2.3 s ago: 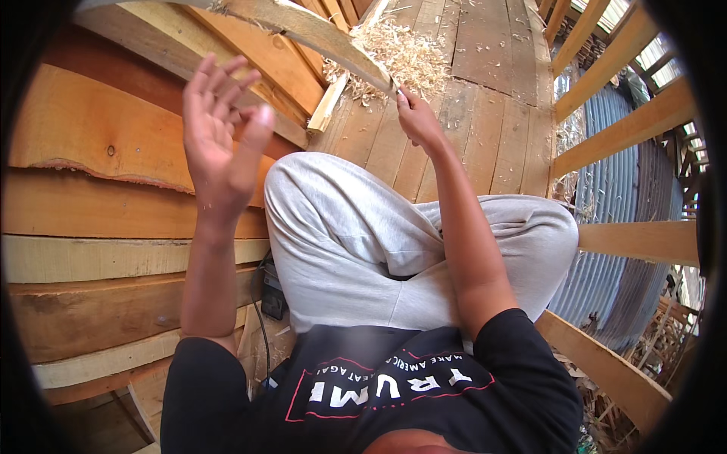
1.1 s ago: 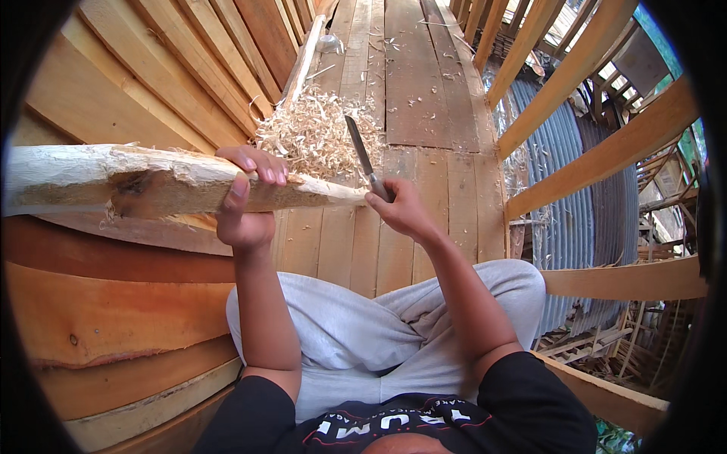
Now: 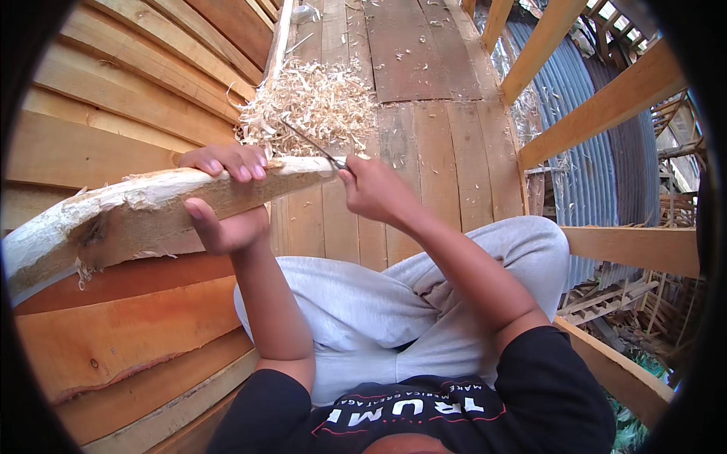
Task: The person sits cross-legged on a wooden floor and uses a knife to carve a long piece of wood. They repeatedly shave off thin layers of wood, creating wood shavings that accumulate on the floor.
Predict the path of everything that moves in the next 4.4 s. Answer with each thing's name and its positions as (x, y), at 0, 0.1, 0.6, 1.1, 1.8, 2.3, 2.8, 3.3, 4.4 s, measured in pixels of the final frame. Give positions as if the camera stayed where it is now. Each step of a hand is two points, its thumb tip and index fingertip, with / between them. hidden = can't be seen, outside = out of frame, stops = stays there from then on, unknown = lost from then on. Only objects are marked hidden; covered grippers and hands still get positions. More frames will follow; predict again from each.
knife: (329, 159) (350, 159) (332, 167) (335, 165) (333, 166) (352, 160) (367, 165) (342, 164) (343, 158)
left hand: (183, 212)/(215, 170) (172, 201)/(205, 165) (182, 210)/(210, 172) (190, 208)/(213, 170) (184, 212)/(205, 174) (188, 212)/(207, 175) (190, 212)/(211, 175) (187, 217)/(206, 180) (173, 203)/(189, 171)
right hand: (356, 176)/(362, 180) (362, 175)/(370, 178) (341, 169)/(351, 185) (350, 168)/(358, 182) (343, 171)/(352, 180) (361, 172)/(369, 182) (372, 175)/(381, 181) (351, 174)/(364, 185) (356, 168)/(364, 182)

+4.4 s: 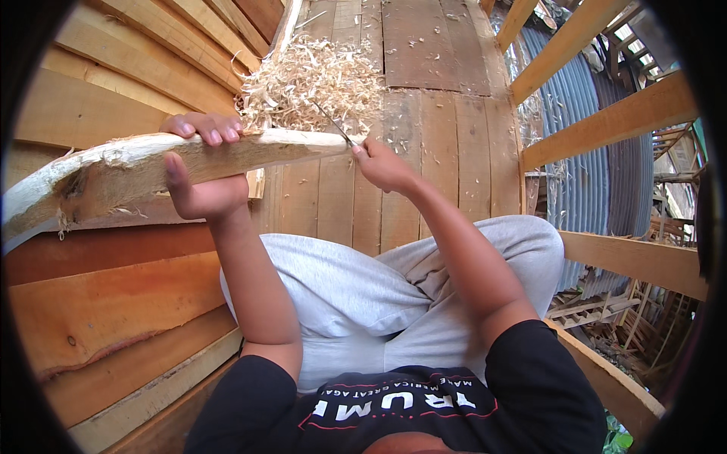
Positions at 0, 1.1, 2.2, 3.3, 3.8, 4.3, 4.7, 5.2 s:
long tapered piece of wood: (165, 166) (185, 163) (178, 180) stops
knife: (345, 137) (360, 138) (349, 152) (361, 148) (349, 140) (356, 149) (357, 151) (371, 132)
left hand: (166, 164)/(187, 132) (187, 173)/(205, 129) (174, 220)/(200, 169) (170, 217)/(196, 168) (174, 217)/(198, 165) (173, 216)/(200, 167) (175, 216)/(202, 170) (189, 206)/(215, 170)
right hand: (357, 149)/(364, 164) (363, 143)/(360, 169) (361, 148)/(371, 173) (371, 151)/(377, 174) (351, 148)/(377, 173) (359, 150)/(375, 171) (360, 150)/(375, 170) (374, 137)/(389, 156)

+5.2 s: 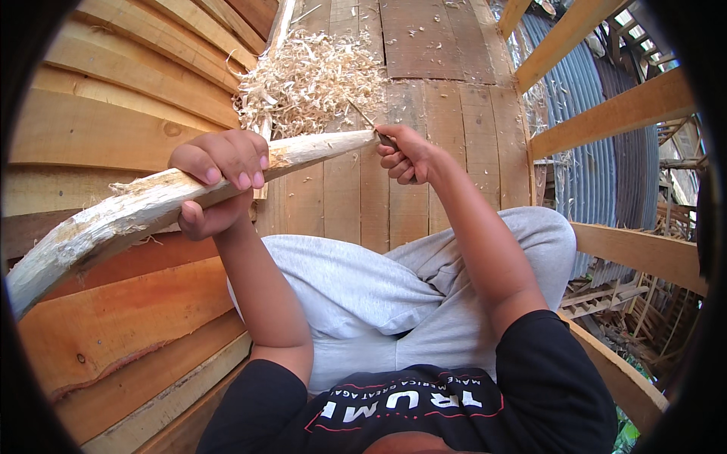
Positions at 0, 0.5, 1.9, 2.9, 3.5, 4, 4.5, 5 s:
long tapered piece of wood: (176, 193) (169, 213) (171, 203) (172, 205) (174, 199) (166, 201) (146, 205) (111, 155)
knife: (374, 126) (370, 119) (370, 118) (368, 138) (362, 125) (365, 137) (354, 117) (364, 111)
left hand: (186, 219)/(211, 178) (165, 251)/(183, 205) (169, 240)/(190, 196) (180, 240)/(199, 189) (188, 226)/(208, 176) (188, 223)/(209, 175) (204, 212)/(226, 156) (201, 162)/(234, 90)
right hand: (377, 131)/(394, 150) (377, 117)/(398, 144) (370, 114)/(396, 144) (364, 126)/(392, 152) (367, 123)/(390, 150) (361, 126)/(388, 152) (359, 123)/(382, 151) (366, 114)/(381, 143)

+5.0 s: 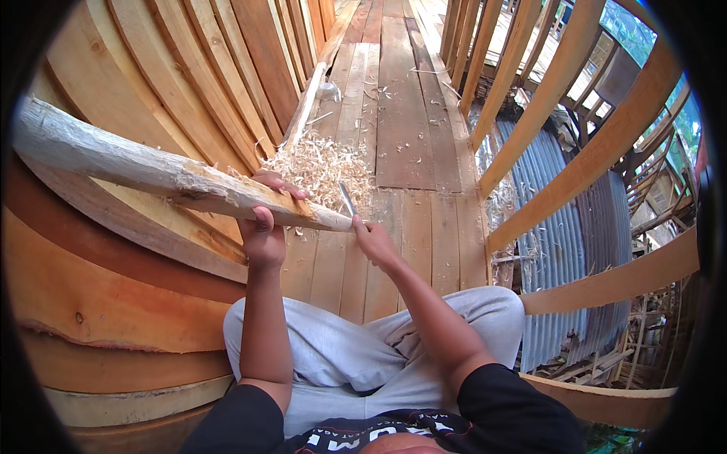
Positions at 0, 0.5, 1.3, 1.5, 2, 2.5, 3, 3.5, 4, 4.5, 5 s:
long tapered piece of wood: (193, 184) (199, 205) (195, 208) (194, 211) (196, 203) (196, 206) (199, 205) (201, 197) (203, 201) (200, 205) (203, 212)
knife: (352, 211) (357, 228) (353, 220) (347, 213) (353, 222) (347, 214) (345, 213) (348, 219) (345, 220) stops
left hand: (261, 214)/(281, 177) (289, 204)/(283, 199) (280, 207)/(281, 200) (276, 209)/(279, 201) (278, 204)/(280, 196) (280, 201)/(281, 196) (278, 202)/(277, 195) (278, 197)/(279, 192) (283, 200)/(283, 194) (280, 203)/(279, 195) (283, 209)/(279, 198)

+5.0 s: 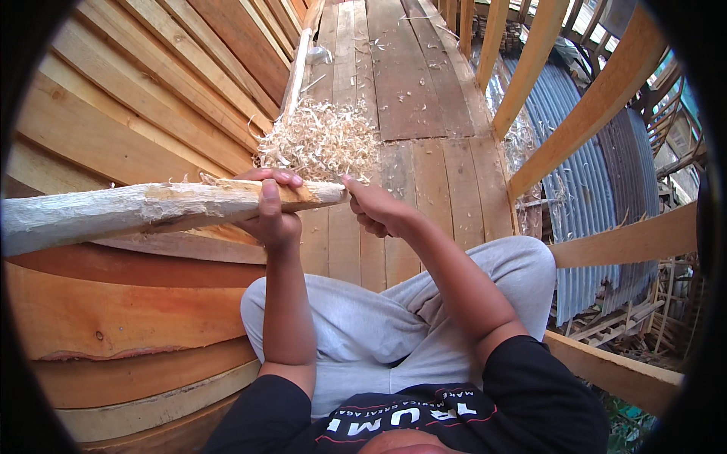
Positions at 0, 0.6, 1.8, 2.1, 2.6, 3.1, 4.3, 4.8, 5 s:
knife: (344, 180) (340, 180) (338, 182) (323, 180) (320, 178) (333, 181) (332, 187) (321, 181) (335, 186)
left hand: (269, 182)/(264, 172) (273, 185)/(267, 171) (271, 184)/(265, 172) (262, 189)/(260, 175) (265, 188)/(266, 175) (280, 188)/(274, 174) (284, 187)/(276, 174) (278, 187)/(272, 175) (286, 185)/(278, 174)
right hand: (346, 178)/(364, 210) (346, 175)/(369, 207) (342, 180)/(366, 211) (332, 184)/(354, 221) (328, 179)/(352, 219) (341, 181)/(368, 212) (337, 180)/(367, 213) (332, 181)/(357, 220) (339, 180)/(367, 218)

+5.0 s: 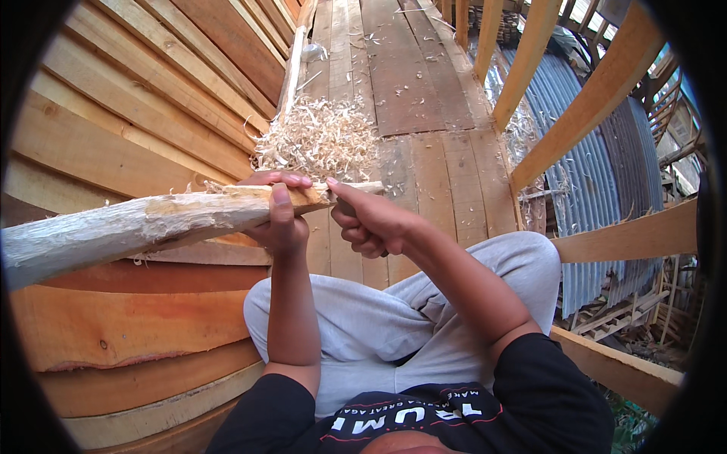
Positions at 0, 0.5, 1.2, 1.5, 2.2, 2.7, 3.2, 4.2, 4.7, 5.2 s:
long tapered piece of wood: (191, 215) (186, 211) (187, 214) (183, 209) (191, 231) (176, 192) (178, 216) (169, 121) (232, 42) (221, 73)
knife: (331, 186) (315, 179) (320, 180) (313, 177) (324, 187) (359, 147) (367, 139) (347, 146) (377, 145) (364, 124)
left hand: (278, 188)/(270, 177) (267, 189)/(262, 175) (278, 191)/(271, 180) (278, 189)/(269, 177) (298, 207)/(285, 187) (231, 176)/(209, 164) (241, 179)/(210, 170) (268, 111)/(243, 107) (341, 75)/(299, 64) (310, 82)/(271, 74)
right hand: (335, 179)/(364, 217) (329, 180)/(353, 221) (336, 179)/(361, 226) (327, 178)/(352, 222) (335, 188)/(364, 230) (362, 156)/(360, 189) (374, 148)/(369, 155) (359, 150)/(347, 171) (378, 129)/(385, 166) (378, 126)/(365, 154)

